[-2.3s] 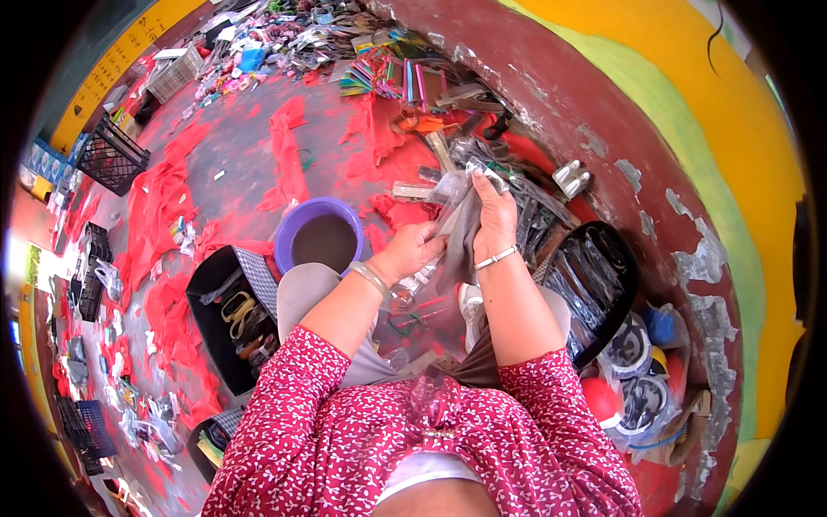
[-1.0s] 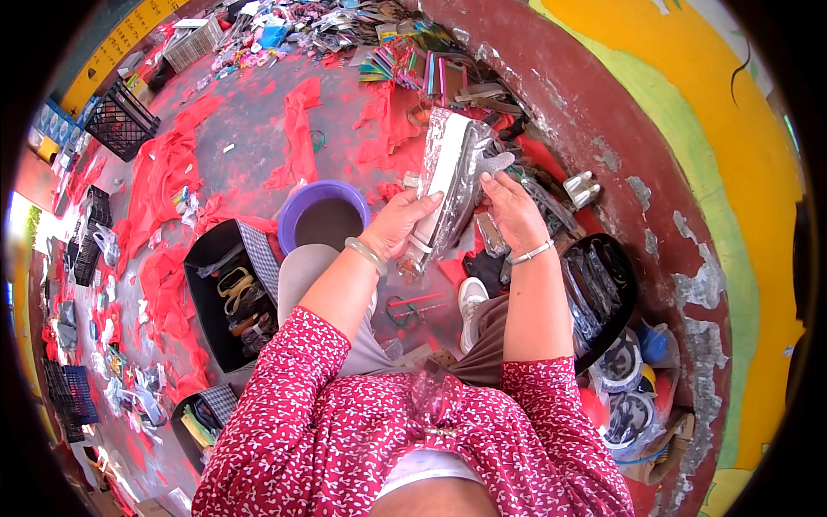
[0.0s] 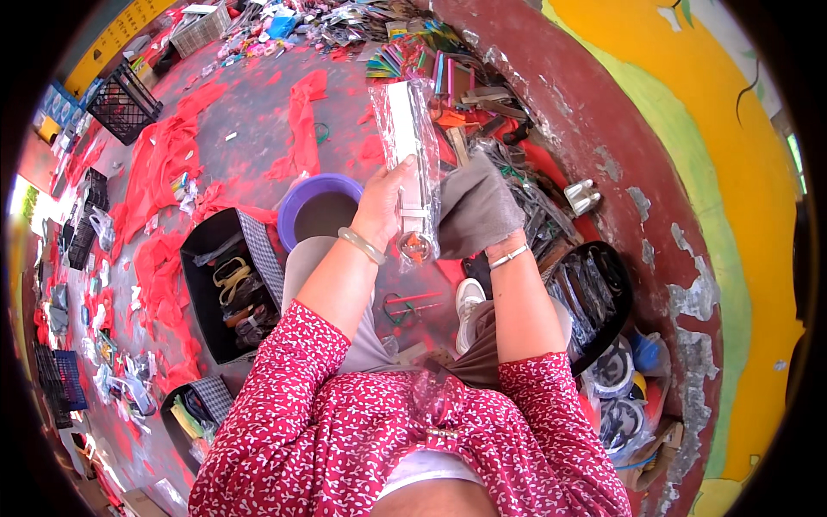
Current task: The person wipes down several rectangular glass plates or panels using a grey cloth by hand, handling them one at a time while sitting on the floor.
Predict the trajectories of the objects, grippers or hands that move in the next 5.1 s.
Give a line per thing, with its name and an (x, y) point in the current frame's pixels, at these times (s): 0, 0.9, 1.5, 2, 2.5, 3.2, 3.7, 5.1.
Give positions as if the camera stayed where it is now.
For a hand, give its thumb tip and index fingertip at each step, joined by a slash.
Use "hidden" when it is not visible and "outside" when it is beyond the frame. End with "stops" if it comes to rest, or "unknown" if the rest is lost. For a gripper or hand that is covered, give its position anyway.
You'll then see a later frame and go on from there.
white belt in clear plastic sleeve: (408, 168) (447, 199) (459, 225) (438, 243) (426, 246) (393, 180) (457, 137) (434, 135)
grey cloth: (476, 204) (493, 192) (480, 195) (458, 206) (446, 209) (438, 230) (488, 199) (503, 203)
left hand: (412, 159)/(420, 161) (450, 202)/(445, 203) (395, 155)/(413, 162) (436, 173)/(453, 179) (410, 163)/(428, 171) (346, 102)/(380, 107) (474, 129)/(484, 142) (459, 141)/(464, 140)
right hand: (444, 205)/(445, 187) (495, 157)/(470, 150) (476, 184)/(476, 178) (427, 190)/(423, 175) (411, 197)/(403, 192) (407, 251)/(397, 218) (469, 169)/(465, 162) (518, 155)/(490, 155)

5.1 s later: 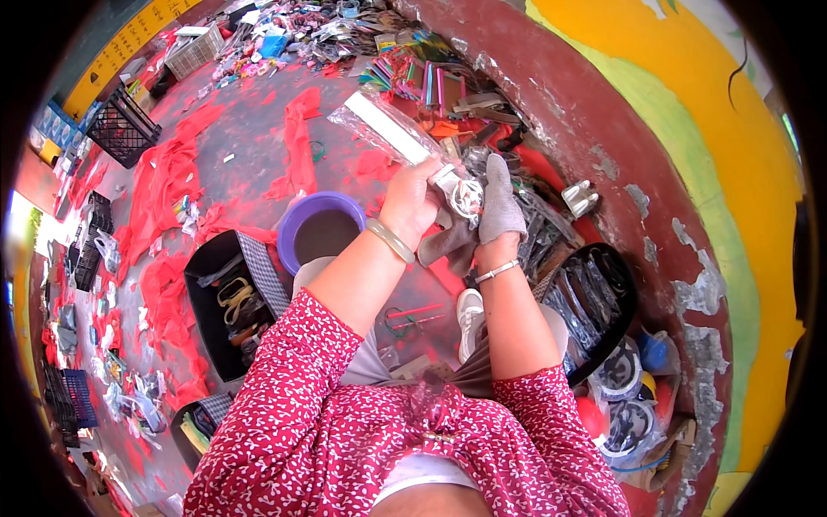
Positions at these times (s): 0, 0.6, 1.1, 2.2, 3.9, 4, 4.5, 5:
white belt in clear plastic sleeve: (413, 151) (388, 125) (386, 135) (384, 128) (413, 141) (400, 134) (454, 157) (391, 127)
grey cloth: (488, 213) (470, 216) (468, 212) (487, 201) (536, 210) (539, 210) (499, 212) (536, 214)
left hand: (438, 155)/(444, 153) (424, 141)/(427, 136) (410, 138)/(416, 136) (406, 129)/(419, 123) (437, 151)/(441, 142) (424, 145)/(428, 137) (472, 169)/(483, 168) (408, 125)/(415, 134)
right hand: (499, 164)/(472, 166) (455, 170)/(446, 175) (439, 184)/(437, 170) (476, 161)/(462, 172) (541, 165)/(524, 170) (551, 160)/(521, 176) (480, 189)/(474, 177) (546, 165)/(530, 174)

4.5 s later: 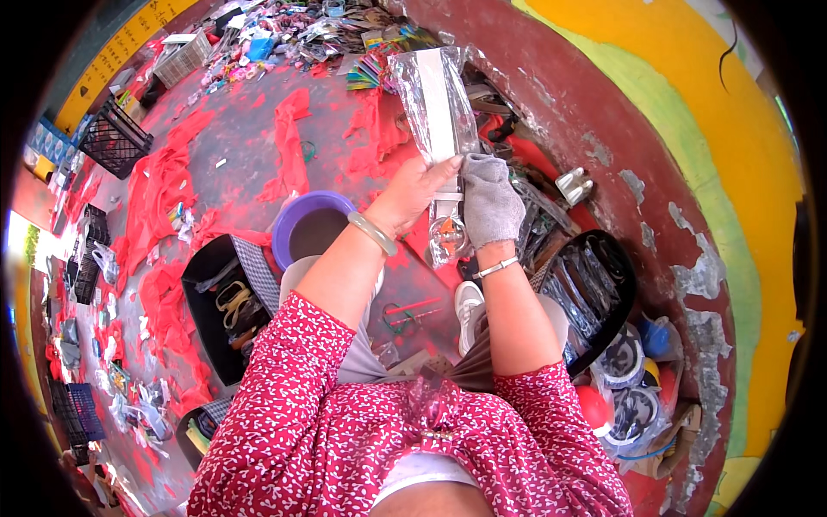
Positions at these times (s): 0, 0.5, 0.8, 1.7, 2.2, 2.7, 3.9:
white belt in clear plastic sleeve: (442, 149) (376, 121) (394, 123) (406, 140) (346, 128) (379, 145) (361, 133)
grey cloth: (490, 202) (528, 203) (463, 217) (509, 199) (481, 203) (458, 225) (486, 214)
left hand: (459, 159)/(471, 158) (393, 119)/(401, 127) (406, 124)/(414, 130) (415, 132)/(427, 135) (351, 117)/(367, 128) (378, 132)/(393, 131) (368, 121)/(382, 124)
right hand: (469, 180)/(463, 167) (536, 152)/(520, 162) (449, 188)/(441, 177) (496, 175)/(499, 156) (480, 162)/(465, 172) (431, 213)/(436, 204) (467, 197)/(462, 196)

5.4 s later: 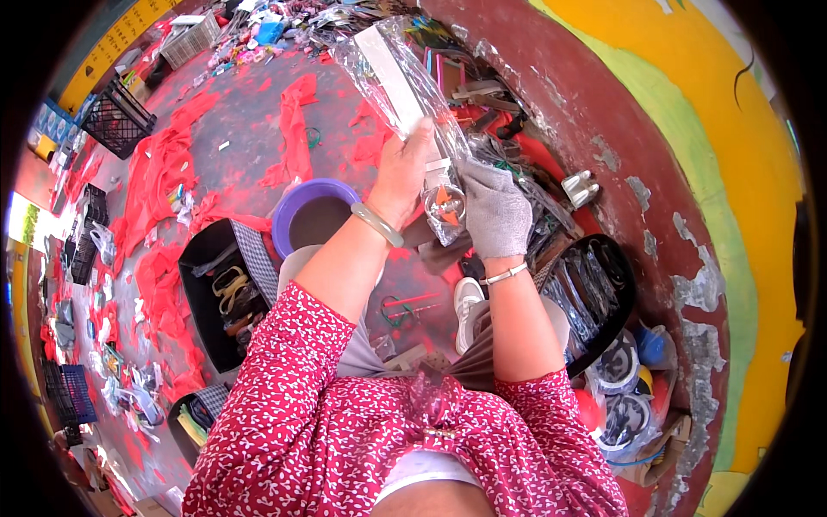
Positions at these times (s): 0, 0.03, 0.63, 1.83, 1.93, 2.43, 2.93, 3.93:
white belt in clear plastic sleeve: (413, 125) (414, 125) (402, 124) (435, 143) (427, 143) (472, 159) (487, 187) (497, 224)
grey cloth: (491, 211) (497, 211) (499, 214) (497, 214) (508, 210) (497, 203) (559, 207) (555, 209)
left hand: (426, 119)/(440, 125) (426, 121)/(442, 125) (402, 111)/(416, 118) (435, 125)/(447, 124) (429, 124)/(443, 121) (473, 161)/(471, 164) (484, 184)/(475, 191) (507, 222)/(499, 231)
right hand: (468, 187)/(462, 176) (471, 186)/(464, 174) (484, 192)/(478, 179) (480, 185)/(478, 174) (497, 179)/(495, 165) (474, 179)/(474, 173) (583, 172)/(580, 173) (581, 176)/(551, 160)

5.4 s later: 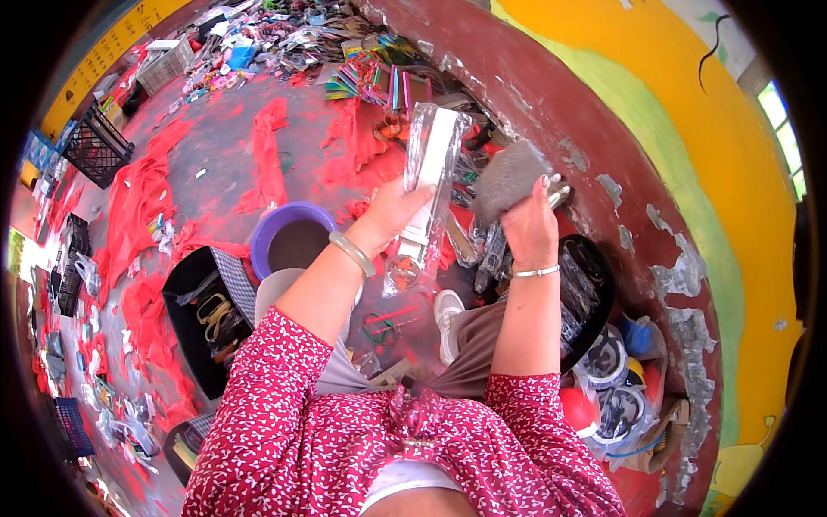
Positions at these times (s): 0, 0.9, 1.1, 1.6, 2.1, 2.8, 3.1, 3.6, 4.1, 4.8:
white belt in clear plastic sleeve: (426, 194) (464, 230) (481, 227) (481, 202) (486, 219) (478, 190) (485, 227) (486, 236) (485, 199) (479, 220)
grey cloth: (509, 178) (488, 198) (512, 205) (484, 201) (499, 201) (459, 214) (516, 203) (504, 205) (482, 203) (509, 201)
left hand: (431, 189)/(440, 186) (466, 232)/(470, 223) (468, 253)/(473, 240) (452, 242)/(456, 231) (460, 251)/(460, 250) (438, 225)/(449, 218) (454, 258)/(450, 254) (460, 255)/(460, 253) (449, 234)/(446, 230) (440, 247)/(438, 246)
right hand: (546, 176)/(516, 157) (520, 179)/(513, 169) (548, 183)/(538, 167) (495, 189)/(498, 181) (532, 188)/(535, 180) (460, 201)/(462, 188) (553, 188)/(552, 180) (539, 185)/(524, 177) (500, 189)/(498, 180) (540, 187)/(537, 178)

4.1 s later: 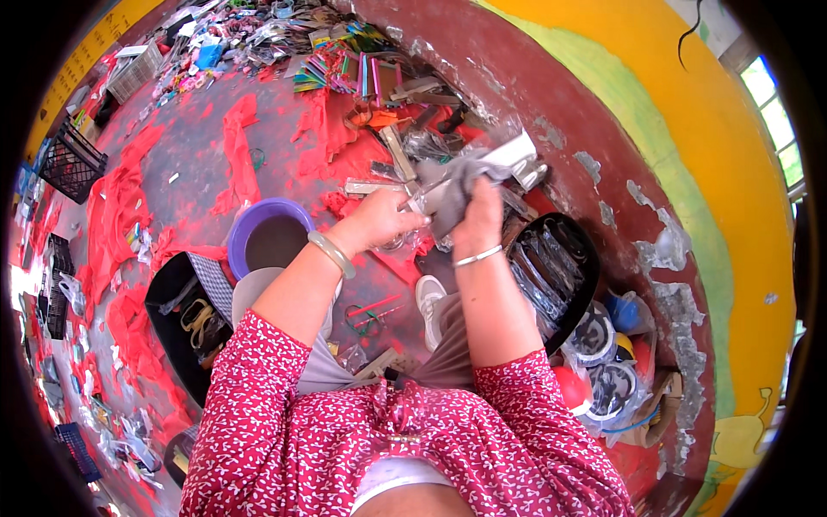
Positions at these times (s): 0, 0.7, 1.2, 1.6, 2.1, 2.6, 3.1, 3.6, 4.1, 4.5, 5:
white belt in clear plastic sleeve: (459, 182) (454, 204) (427, 158) (452, 192) (460, 168) (458, 199) (461, 173) (422, 182) (362, 187) (368, 189) (379, 198)
grey cloth: (456, 186) (485, 183) (521, 161) (490, 160) (441, 181) (475, 180) (442, 183) (408, 213) (382, 232) (384, 226) (389, 229)
left hand: (424, 220)/(421, 216) (415, 235)/(413, 233) (388, 199)/(387, 198) (409, 230)/(412, 220) (418, 219)/(419, 216) (416, 235)/(416, 231) (420, 220)/(425, 213) (383, 137)/(394, 148) (366, 125)/(374, 148) (377, 136)/(384, 158) (381, 142)/(393, 160)
right hand: (475, 171)/(472, 162) (517, 167)/(513, 157) (568, 166)/(540, 141) (525, 159)/(511, 144) (450, 169)/(446, 162) (505, 165)/(496, 155) (448, 171)/(442, 159) (422, 187)/(412, 183) (378, 236)/(365, 221) (371, 238)/(365, 230) (380, 212)/(375, 205)

